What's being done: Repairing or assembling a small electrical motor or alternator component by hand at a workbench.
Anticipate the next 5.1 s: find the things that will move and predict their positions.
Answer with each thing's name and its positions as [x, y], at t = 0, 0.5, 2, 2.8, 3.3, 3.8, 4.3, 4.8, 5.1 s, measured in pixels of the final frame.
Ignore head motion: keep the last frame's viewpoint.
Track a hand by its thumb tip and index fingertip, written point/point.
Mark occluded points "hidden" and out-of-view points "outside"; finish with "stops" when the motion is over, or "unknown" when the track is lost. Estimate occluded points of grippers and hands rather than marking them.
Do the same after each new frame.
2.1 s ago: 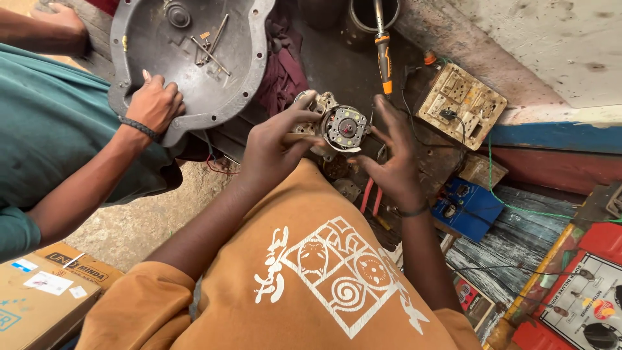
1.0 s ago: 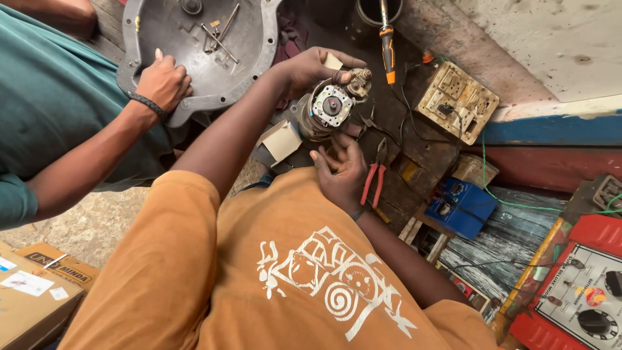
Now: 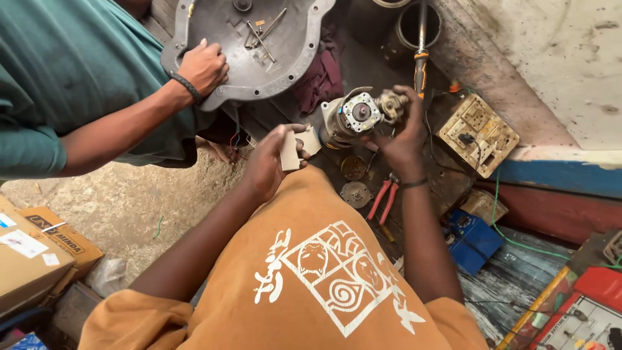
metal starter motor: [358, 114] [350, 131] stops
cardboard strip with blue printed side: [290, 152] [310, 148] [352, 150] [349, 163] [349, 156] [347, 155] [345, 159] [349, 160] [351, 157]
left hand: [277, 127]/[303, 130] [310, 141]/[317, 135] [328, 149]/[333, 145] [325, 165]/[329, 162] [327, 159]/[329, 151] [326, 157]/[327, 149] [325, 162]/[327, 155] stops
right hand: [358, 135]/[393, 89] [363, 147]/[417, 108] [378, 150]/[369, 141] [370, 160]/[364, 156] [368, 161]/[365, 154] [368, 152]/[365, 146] [369, 151]/[363, 149] [368, 158]/[369, 153] [377, 157]/[369, 155]

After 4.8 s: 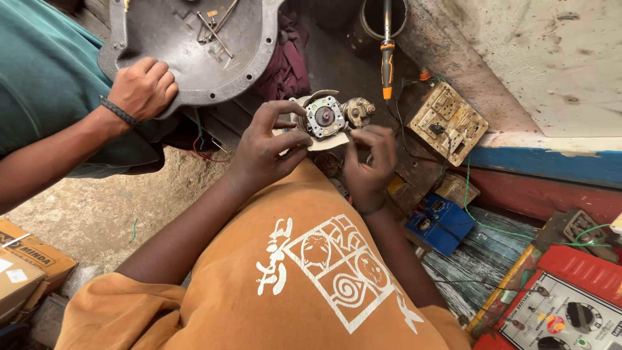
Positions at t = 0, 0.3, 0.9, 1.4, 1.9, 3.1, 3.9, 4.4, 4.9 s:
right hand: [348, 138]/[348, 133] [357, 137]/[348, 135] [346, 134]/[340, 138] [344, 150]/[346, 144] [352, 143]/[346, 138] [359, 142]/[346, 132] [350, 132]/[346, 135] stops

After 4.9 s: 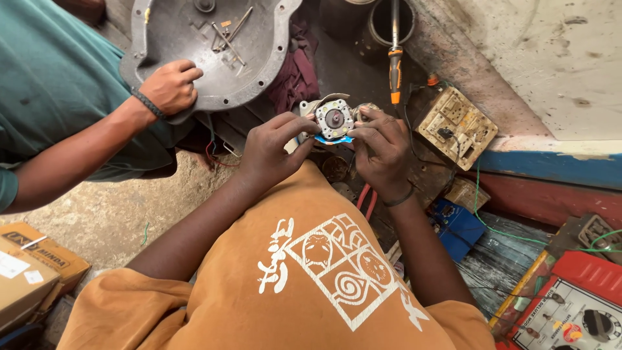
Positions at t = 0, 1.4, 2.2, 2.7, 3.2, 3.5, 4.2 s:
left hand: [312, 140]/[314, 130] [323, 144]/[315, 132] [320, 136]/[310, 133] [324, 138]/[316, 123] [322, 145]/[325, 131] [323, 152]/[328, 137] [318, 143]/[335, 125]
right hand: [354, 136]/[352, 134] [336, 139]/[344, 131] [336, 134]/[344, 130] [347, 145]/[353, 138] [346, 146]/[349, 134] [335, 149]/[342, 134] [347, 142]/[347, 131]

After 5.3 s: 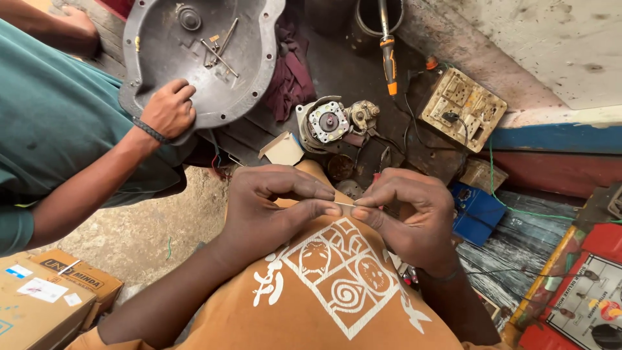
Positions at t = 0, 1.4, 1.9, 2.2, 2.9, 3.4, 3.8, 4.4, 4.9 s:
cardboard strip with blue printed side: [345, 204] [307, 206] [303, 206] [303, 202] [310, 197] [309, 195] [301, 183] [295, 168] [289, 151]
left hand: [333, 208]/[327, 198] [303, 191]/[299, 185] [296, 178]/[296, 190] [296, 173]/[294, 182] [304, 168]/[309, 181] [301, 170]/[300, 182] [302, 165]/[297, 163] [286, 149]/[293, 148] [292, 149]/[297, 142]
right hand: [354, 210]/[361, 205] [319, 184]/[318, 176] [304, 180]/[307, 178] [302, 176]/[307, 171] [311, 171]/[321, 167] [315, 169]/[324, 163] [303, 170]/[311, 161] [310, 162]/[322, 156] [301, 160]/[306, 157]

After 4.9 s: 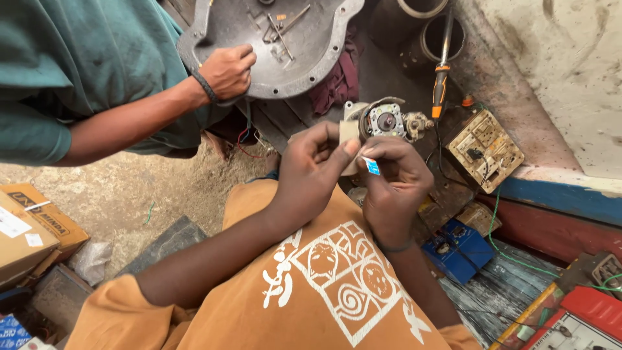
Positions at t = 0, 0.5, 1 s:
cardboard strip with blue printed side: [349, 146] [350, 149] [370, 163]
small blue cardboard scrap: [371, 166] [497, 160] [424, 144]
right hand: [358, 157]/[364, 156] [490, 172]/[497, 168] [383, 170]/[387, 164]

